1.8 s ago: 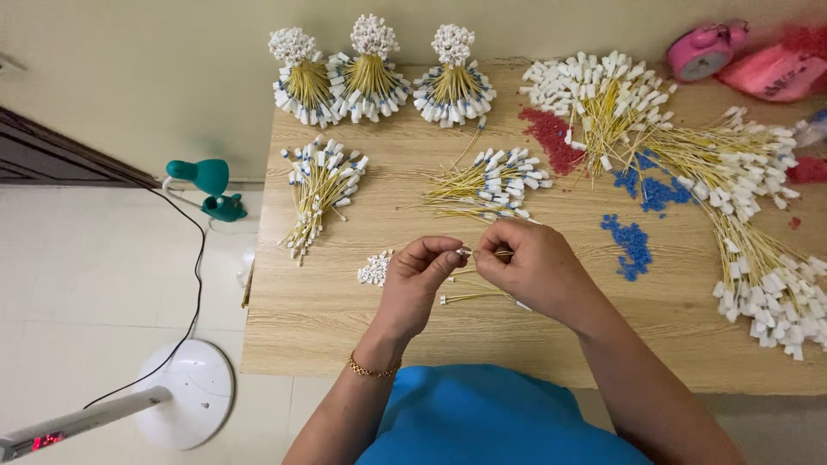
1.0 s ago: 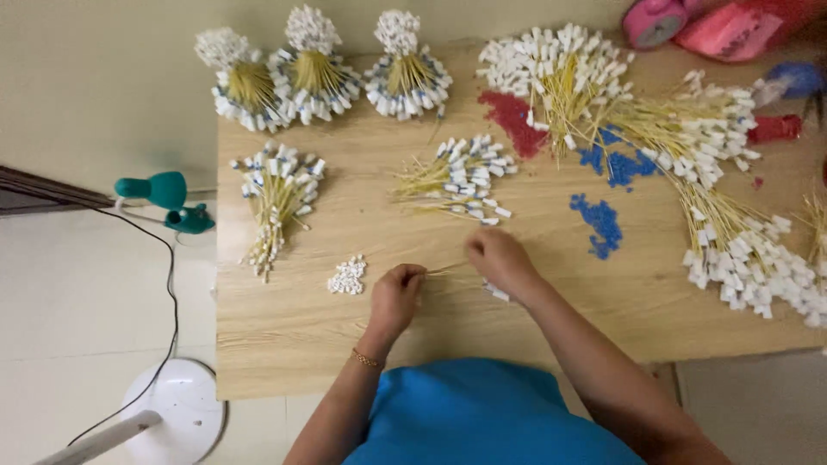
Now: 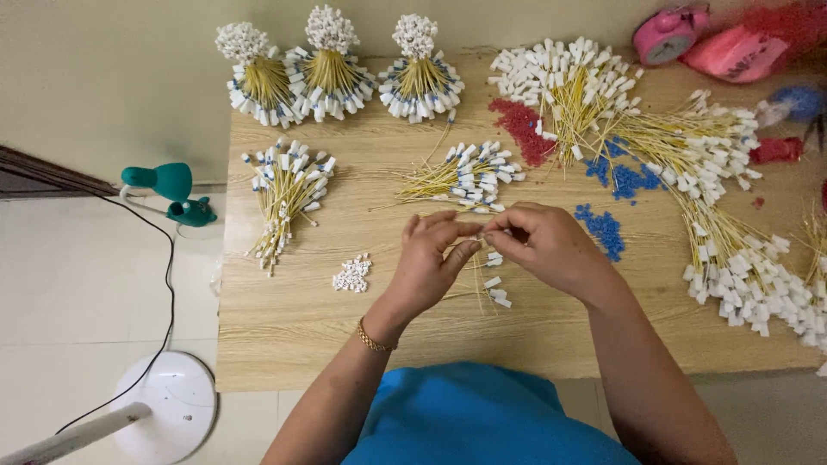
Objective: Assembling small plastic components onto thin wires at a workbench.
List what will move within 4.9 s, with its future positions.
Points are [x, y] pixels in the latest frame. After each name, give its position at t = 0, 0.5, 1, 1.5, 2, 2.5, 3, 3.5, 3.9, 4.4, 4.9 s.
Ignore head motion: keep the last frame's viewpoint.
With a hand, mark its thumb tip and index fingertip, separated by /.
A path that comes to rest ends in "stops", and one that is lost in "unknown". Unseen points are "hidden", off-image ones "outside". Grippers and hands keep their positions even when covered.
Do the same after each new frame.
yellow wire with white connector: [481, 236] [452, 233] [441, 243] [441, 241] [440, 243] [456, 260] [460, 256] [452, 242] stops
left hand: [475, 245]/[473, 221] [425, 246]/[430, 248] [429, 247]/[435, 247] [425, 246]/[430, 241] [425, 245]/[430, 242] [386, 256]/[385, 253] [369, 257]/[365, 260] [411, 240]/[418, 230] [418, 242]/[425, 233] [422, 242]/[430, 234] [426, 243]/[434, 236]
right hand: [491, 239]/[491, 233] [512, 209]/[516, 197] [444, 248]/[446, 245] [446, 243]/[448, 244] [446, 245]/[449, 246] [450, 265]/[457, 272] [454, 261]/[457, 264] [449, 244]/[452, 251] [448, 246]/[454, 245] stops

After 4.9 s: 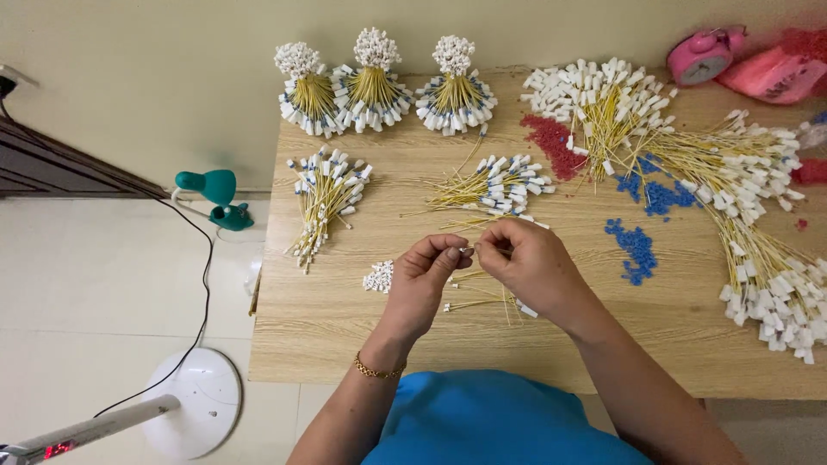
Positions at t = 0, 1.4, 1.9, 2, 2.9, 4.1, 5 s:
yellow wire with white connector: [483, 249] [481, 246] [478, 260] [500, 282] hidden [514, 316] [514, 316]
yellow wire with white connector: [505, 298] [505, 298] [505, 298] [496, 289] [499, 245] [470, 239] [466, 262]
small white plastic cap: [463, 251] [465, 245] [468, 259] hidden hidden [512, 349] [512, 349]
left hand: [454, 250]/[462, 243] [458, 252]/[463, 244] [461, 262]/[466, 258] [461, 276]/[464, 273] [504, 259]/[506, 252] [464, 251]/[463, 245] [453, 266]/[456, 264]
right hand: [480, 249]/[485, 250] [474, 248]/[478, 249] [474, 257]/[481, 266] [488, 248]/[496, 260] [498, 238]/[514, 240] [479, 244]/[479, 241] [473, 264]/[476, 266]

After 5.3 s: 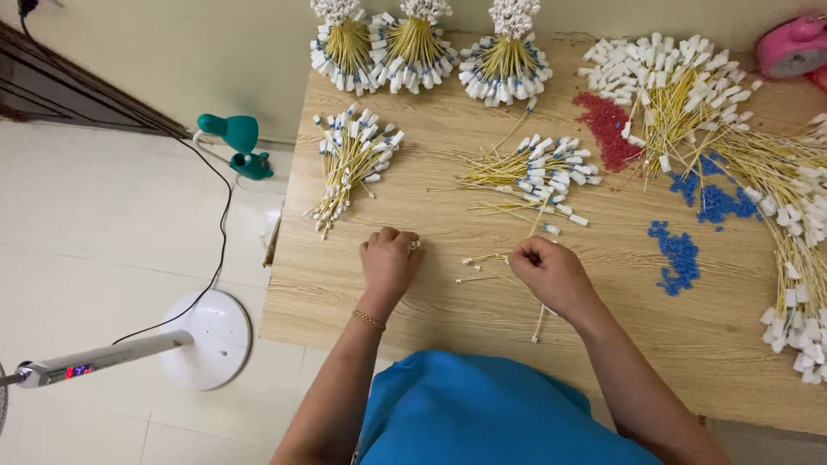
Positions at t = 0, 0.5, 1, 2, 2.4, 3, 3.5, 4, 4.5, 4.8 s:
yellow wire with white connector: [543, 310] [543, 310] [543, 310] [543, 310] [543, 310] [543, 310] [542, 295] [568, 268] [553, 268] [532, 297]
yellow wire with white connector: [530, 238] [532, 233] [531, 223] [522, 229] [524, 229] [520, 231] [516, 290] [517, 297] [521, 310] [526, 311]
small white plastic cap: [535, 338] [535, 338] [535, 338] [535, 338] [535, 338] [535, 338] [535, 338] [524, 333] [514, 328] [507, 325]
left hand: [419, 249]/[414, 241] [440, 236]/[436, 233] [491, 226]/[501, 220] [487, 223]/[497, 214] [488, 225]/[498, 216] [495, 232]/[502, 225] [481, 281]/[486, 281] [477, 299]/[478, 297] [478, 300]/[477, 297] [477, 298]/[473, 290]
right hand: [511, 259]/[517, 264] [513, 249]/[516, 255] [528, 230]/[529, 238] [526, 230]/[527, 236] [522, 235]/[524, 239] [518, 235]/[524, 237] [546, 270]/[565, 282] [572, 254]/[579, 270] [554, 251]/[553, 266] [532, 258]/[542, 291]

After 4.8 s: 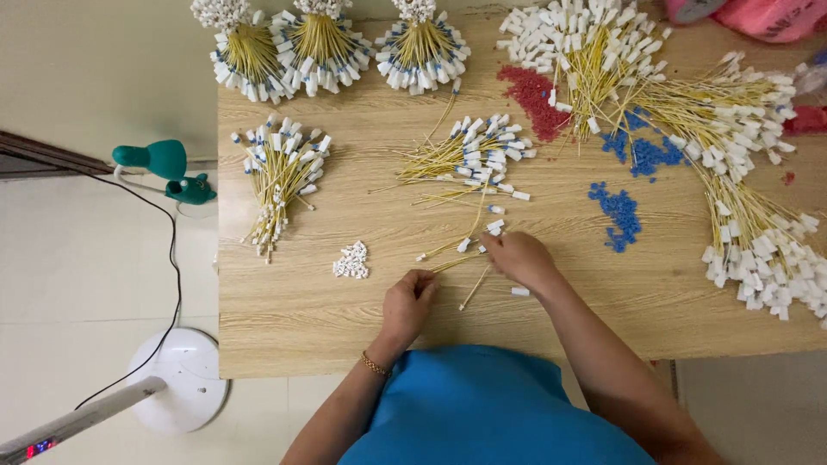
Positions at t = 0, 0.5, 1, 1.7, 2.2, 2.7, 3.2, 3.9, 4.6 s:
yellow wire with white connector: [482, 276] [477, 278] [464, 276] stops
yellow wire with white connector: hidden [479, 203] [481, 198] [466, 243] [453, 248] [455, 250] [452, 247] [452, 235] [450, 248]
left hand: [434, 284]/[429, 278] [457, 304]/[450, 298] [422, 281]/[416, 278] [453, 251]/[451, 246] [460, 257]/[462, 243] [451, 256]/[455, 256] [440, 251]/[441, 252] [425, 241]/[435, 236] [436, 249]/[441, 256]
right hand: [480, 237]/[496, 267] [473, 226]/[487, 231] [476, 218]/[485, 206] [469, 260]/[475, 235] [478, 253]/[475, 222] [483, 259]/[478, 229] [459, 255]/[461, 237] [457, 241]/[461, 242] [453, 248]/[457, 244]

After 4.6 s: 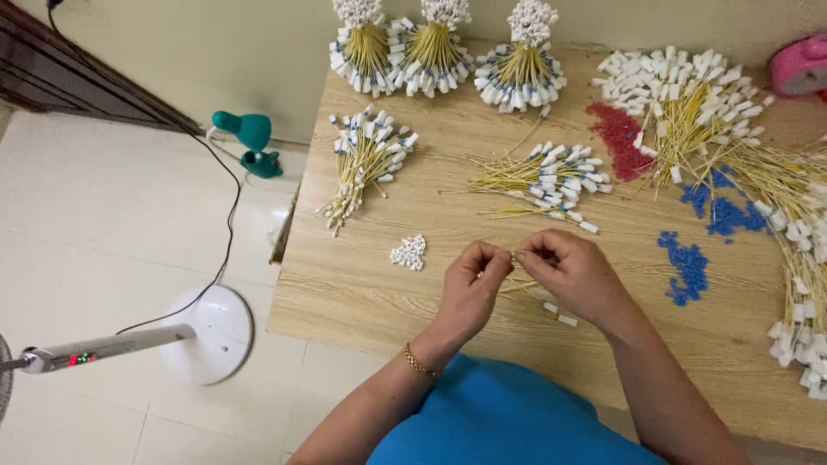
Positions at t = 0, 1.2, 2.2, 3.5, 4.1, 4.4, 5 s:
yellow wire with white connector: [517, 257] [522, 263] [532, 245] stops
left hand: [505, 255]/[507, 264] [426, 268]/[418, 268] [503, 245]/[509, 239] [500, 242]/[508, 235] [502, 245]/[509, 238] stops
right hand: [523, 257]/[526, 255] [517, 268]/[523, 275] [532, 245]/[529, 250] stops

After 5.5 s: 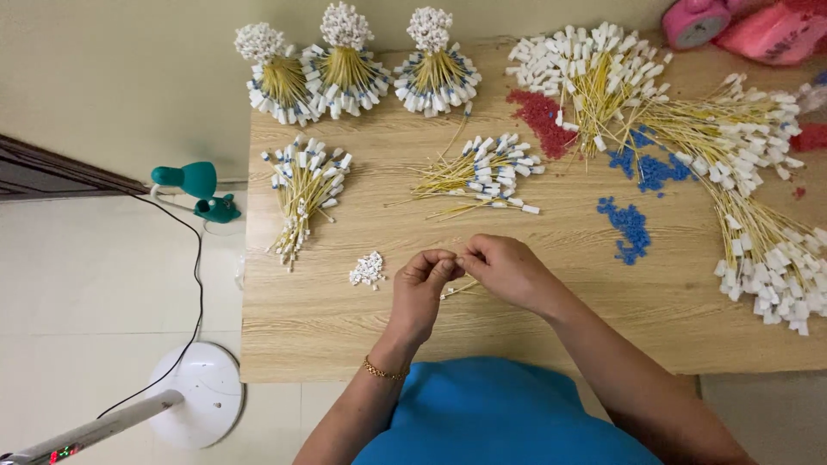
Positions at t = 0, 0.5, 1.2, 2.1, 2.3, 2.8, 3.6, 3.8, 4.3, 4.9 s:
yellow wire with white connector: [494, 204] [495, 210] [477, 243] [459, 240] [462, 240] [450, 239] [456, 237] [458, 245] [471, 257] [464, 251]
left hand: [448, 261]/[453, 258] [431, 276]/[428, 271] [475, 250]/[472, 244] [441, 247]/[447, 247] [437, 246]/[446, 242] [435, 242]/[442, 242] [441, 241]/[446, 239] [443, 246]/[447, 247] [380, 280]/[375, 275] [414, 258]/[416, 252]
right hand: [461, 260]/[475, 266] [520, 225]/[525, 212] [503, 239]/[495, 230] [465, 244]/[468, 240] [466, 242]/[469, 242] [455, 246]/[459, 240] [463, 243]/[466, 247] [466, 248]/[469, 250] [468, 264]/[476, 264] [462, 256]/[468, 259]

